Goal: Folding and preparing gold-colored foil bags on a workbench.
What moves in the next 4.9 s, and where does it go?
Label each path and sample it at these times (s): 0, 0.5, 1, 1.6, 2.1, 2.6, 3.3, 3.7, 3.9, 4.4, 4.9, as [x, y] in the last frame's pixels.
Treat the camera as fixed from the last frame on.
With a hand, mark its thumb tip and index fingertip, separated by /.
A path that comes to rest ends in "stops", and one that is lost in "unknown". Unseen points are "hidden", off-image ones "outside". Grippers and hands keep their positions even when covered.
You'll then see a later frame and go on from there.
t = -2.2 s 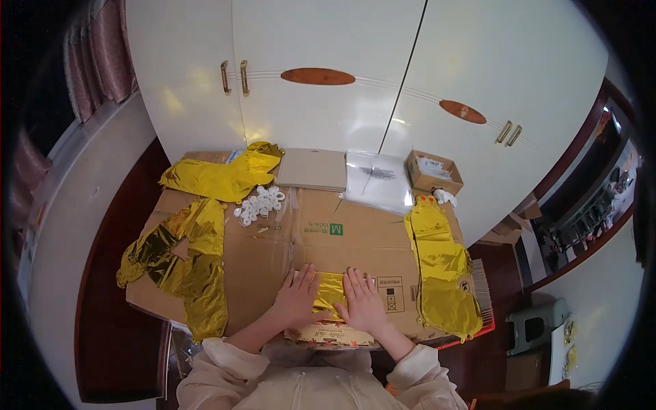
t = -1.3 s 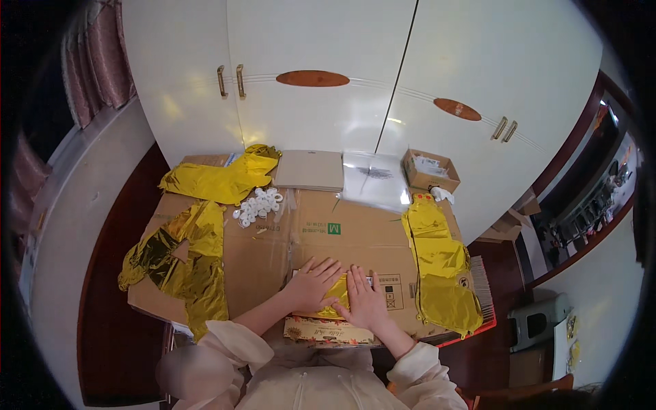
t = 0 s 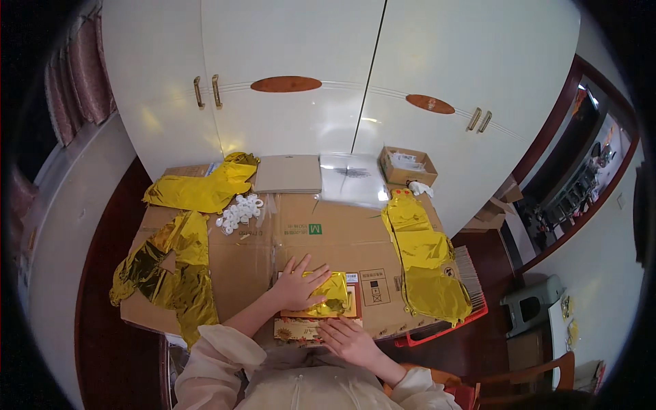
folded gold foil balloon: [318, 294] [317, 293] [318, 298] [319, 297] [319, 299] [318, 309] [408, 303] [440, 291] [464, 279] [384, 262] [340, 272]
FALL printed card with plain gray back: [318, 307] [323, 306] [416, 313] [398, 291] [398, 291] [398, 291] [398, 291] [386, 316] [371, 314] [319, 280] [319, 290]
left hand: [323, 299]/[328, 272] [323, 299]/[328, 271] [325, 302]/[328, 272] [326, 302]/[328, 271] [325, 303]/[322, 270] [317, 311]/[318, 280] [366, 308]/[369, 285] [357, 345]/[369, 323] [322, 329]/[333, 317] [290, 290]/[291, 285] [281, 273]/[278, 266]
right hand: [329, 343]/[321, 330] [327, 340]/[318, 324] [418, 345]/[412, 337] [351, 293]/[350, 272] [338, 294]/[339, 271] [328, 341]/[322, 311] [426, 318]/[422, 312] [452, 309]/[451, 302] [474, 301]/[475, 292] [408, 276]/[405, 268] [358, 280]/[355, 277]

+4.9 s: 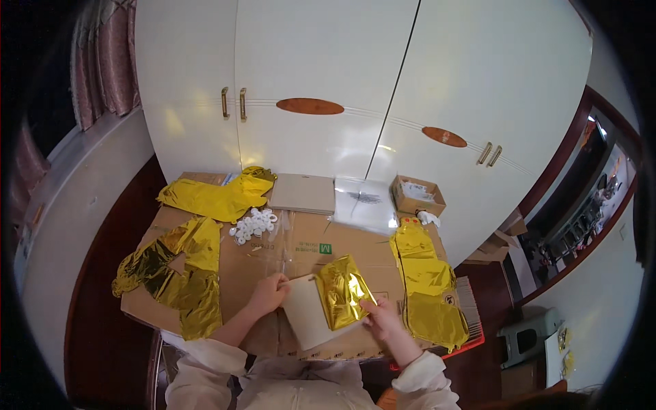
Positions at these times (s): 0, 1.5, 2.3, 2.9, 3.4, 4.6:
folded gold foil balloon: [344, 292] [335, 306] [331, 311] [332, 308] [317, 324] [317, 323]
FALL printed card with plain gray back: [323, 307] [323, 304] [323, 304] [321, 304] [314, 317] [314, 318]
left hand: [287, 288]/[285, 281] [335, 311]/[339, 291] [339, 306]/[342, 283] [339, 307]/[341, 282] [324, 328]/[329, 308] [324, 331]/[326, 304]
right hand: [361, 301]/[358, 297] [336, 325]/[351, 296] [327, 338]/[347, 296] [346, 311]/[357, 283] [344, 348]/[351, 331] [342, 310]/[345, 302]

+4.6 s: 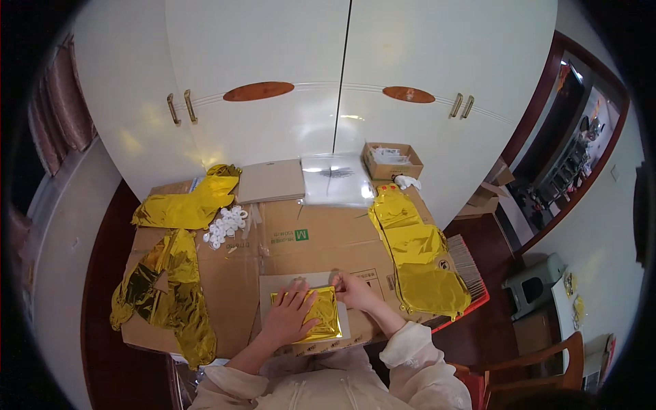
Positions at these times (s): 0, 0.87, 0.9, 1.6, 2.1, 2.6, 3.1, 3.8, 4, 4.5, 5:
folded gold foil balloon: [309, 314] [309, 315] [309, 315] [309, 315] [309, 315] [306, 315] [306, 311] [308, 304] [316, 306] [304, 299] [309, 290]
left hand: [317, 320]/[313, 293] [317, 322]/[323, 303] [317, 322]/[323, 303] [319, 324]/[323, 302] [319, 324]/[322, 301] [288, 321]/[281, 283] [287, 306]/[281, 292] [308, 339]/[309, 330] [335, 343]/[332, 328] [285, 328]/[286, 312] [309, 345]/[312, 316]
right hand: [333, 295]/[334, 286] [337, 305]/[337, 297] [337, 307]/[337, 297] [333, 304]/[330, 291] [338, 299]/[334, 283] [327, 323]/[321, 287] [320, 334]/[304, 320] [345, 318]/[350, 299] [335, 307]/[342, 280] [322, 300]/[319, 263] [341, 274]/[343, 258]

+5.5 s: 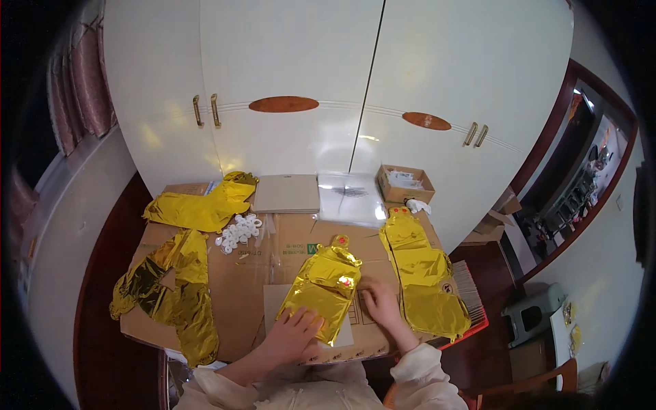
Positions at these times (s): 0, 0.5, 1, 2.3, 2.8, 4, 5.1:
left hand: [320, 350]/[321, 322] [332, 329]/[335, 301] stops
right hand: [365, 293]/[364, 280] [360, 311]/[355, 295] [360, 315]/[354, 300] [353, 286]/[354, 281] [354, 282]/[356, 278] [364, 312]/[353, 299] [364, 316]/[352, 302]

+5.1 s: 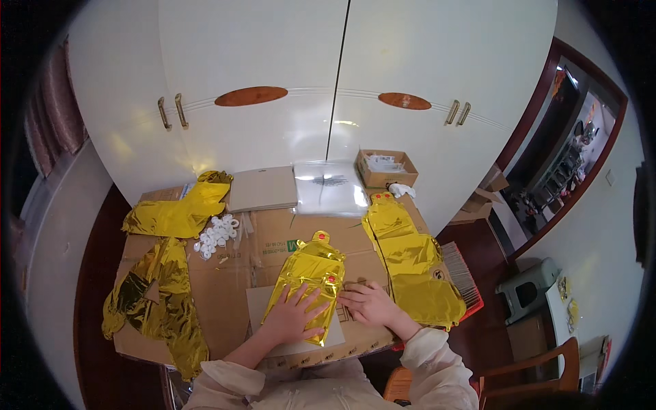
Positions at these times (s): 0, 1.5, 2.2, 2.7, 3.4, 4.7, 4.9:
right hand: [354, 311]/[339, 298] [352, 281]/[342, 271] [318, 285]/[311, 272] [286, 265]/[295, 264] [288, 264]/[295, 263] [280, 285]/[288, 279] [279, 282]/[290, 276]

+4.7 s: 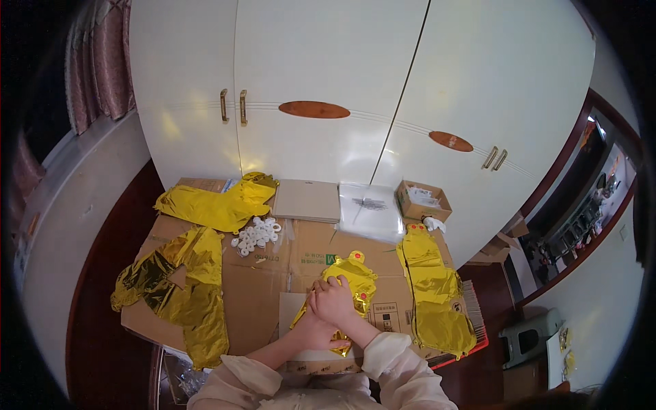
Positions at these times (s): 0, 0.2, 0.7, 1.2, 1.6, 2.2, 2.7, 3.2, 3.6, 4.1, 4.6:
folded gold foil balloon: [335, 302] [335, 302] [335, 303] [337, 302] [336, 302] [335, 301] [334, 299] [334, 298] [345, 289] [350, 282] [352, 279]
FALL printed card with plain gray back: [320, 327] [320, 327] [320, 327] [320, 327] [320, 327] [320, 327] [320, 327] [315, 331] [318, 332] [318, 368] [333, 349]
left hand: [346, 344]/[348, 318] [347, 345]/[349, 319] [344, 345]/[347, 321] [347, 344]/[354, 317] [346, 344]/[354, 317] [345, 339]/[351, 312] [297, 358]/[296, 332] [286, 375]/[295, 360] [299, 373]/[304, 354] [275, 388]/[290, 383] [285, 361]/[297, 356]
right hand: [311, 294]/[319, 289] [311, 291]/[321, 287] [317, 286]/[324, 273] [375, 282]/[372, 271] [371, 300]/[372, 284] [363, 316]/[365, 298] [329, 359]/[326, 343] [343, 349]/[339, 336] [357, 338]/[353, 324] [365, 327]/[359, 314] [361, 313]/[360, 294]

